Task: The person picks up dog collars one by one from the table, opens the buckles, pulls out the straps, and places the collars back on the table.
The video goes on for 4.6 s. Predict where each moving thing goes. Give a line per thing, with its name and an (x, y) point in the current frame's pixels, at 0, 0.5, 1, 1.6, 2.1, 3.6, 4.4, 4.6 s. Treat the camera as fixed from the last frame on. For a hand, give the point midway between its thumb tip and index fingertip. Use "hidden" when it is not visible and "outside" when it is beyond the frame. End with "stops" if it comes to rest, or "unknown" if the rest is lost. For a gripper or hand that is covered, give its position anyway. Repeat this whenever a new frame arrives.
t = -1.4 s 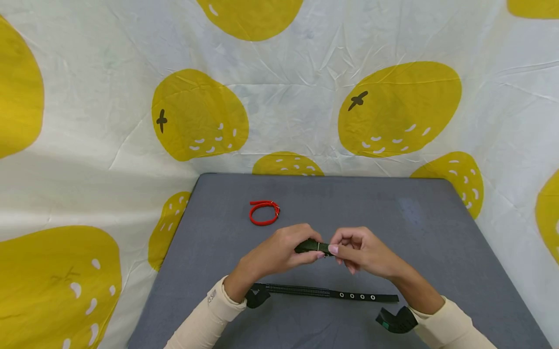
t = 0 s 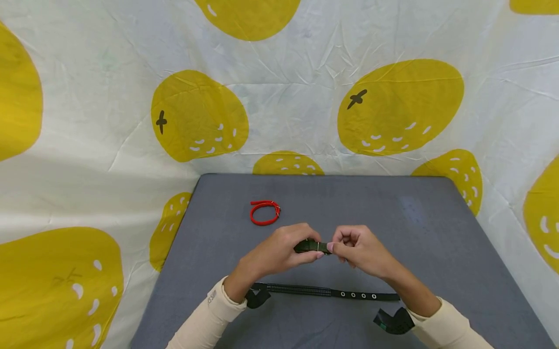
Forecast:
left hand: (326, 254) (326, 254) (325, 251) (322, 246) (318, 243) unknown
right hand: (340, 251) (335, 250) (337, 248) (336, 242) (335, 238) (334, 248) (339, 239) (339, 238)

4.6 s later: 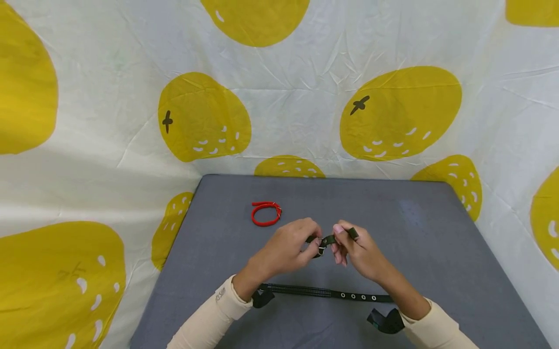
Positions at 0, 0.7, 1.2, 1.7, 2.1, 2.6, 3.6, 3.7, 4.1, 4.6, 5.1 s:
olive green dog collar: (324, 244) (319, 247) (311, 241) (310, 237) (309, 237) (310, 238) (311, 240) (311, 240) (312, 243) stops
left hand: (325, 242) (326, 250) (327, 248) (324, 240) (329, 245) (331, 249) (332, 248) (331, 248) (330, 250) stops
right hand: (342, 239) (336, 233) (340, 236) (335, 246) (335, 249) (336, 250) (343, 251) (345, 252) (346, 252) (336, 251) (339, 253)

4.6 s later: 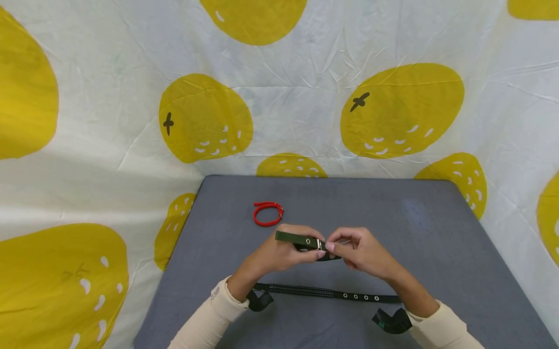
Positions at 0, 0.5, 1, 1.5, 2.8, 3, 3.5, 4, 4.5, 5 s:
olive green dog collar: (311, 243) (311, 243) (314, 244) (314, 246) (312, 244) (313, 242) (313, 241) (315, 240) (317, 237) (322, 234)
left hand: (330, 253) (331, 252) (327, 250) (326, 253) (322, 251) (323, 248) (322, 248) (321, 245) (318, 241) (315, 243)
right hand: (336, 249) (339, 251) (345, 251) (335, 247) (341, 247) (338, 247) (340, 244) (345, 243) (356, 238) (360, 233)

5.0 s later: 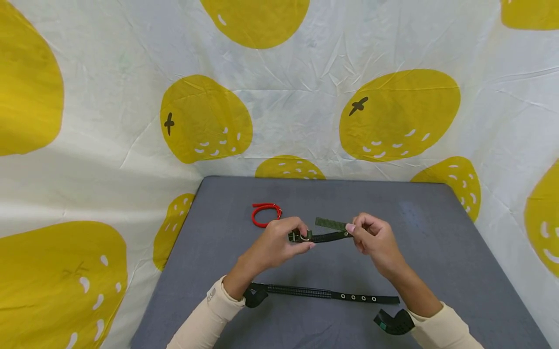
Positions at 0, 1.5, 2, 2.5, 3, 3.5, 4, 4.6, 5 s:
olive green dog collar: (321, 235) (325, 245) (325, 260) (321, 262) stops
left hand: (314, 244) (258, 239) (260, 255) (256, 260) (254, 260) (251, 251) (267, 214) (270, 205) (269, 210)
right hand: (359, 234) (383, 239) (389, 258) (395, 270) (394, 272) (395, 251) (330, 215) (284, 209) (285, 209)

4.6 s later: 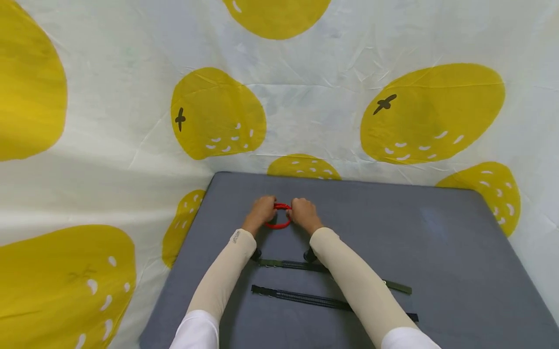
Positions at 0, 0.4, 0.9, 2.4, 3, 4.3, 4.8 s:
red dog collar: (279, 215) (280, 219) (292, 214) (329, 258) (332, 258) stops
left hand: (282, 206) (280, 212) (291, 208) (343, 257) (342, 258) stops
right hand: (296, 212) (298, 212) (308, 205) (347, 264) (353, 263) (354, 266) (363, 261)

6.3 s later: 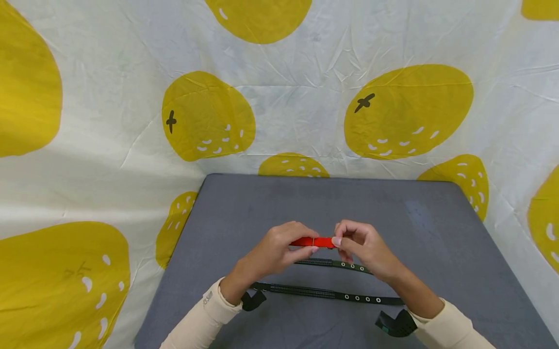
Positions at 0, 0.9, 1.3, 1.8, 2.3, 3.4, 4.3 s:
right hand: (341, 246) (337, 246) (330, 250) (332, 246) (333, 243) stops

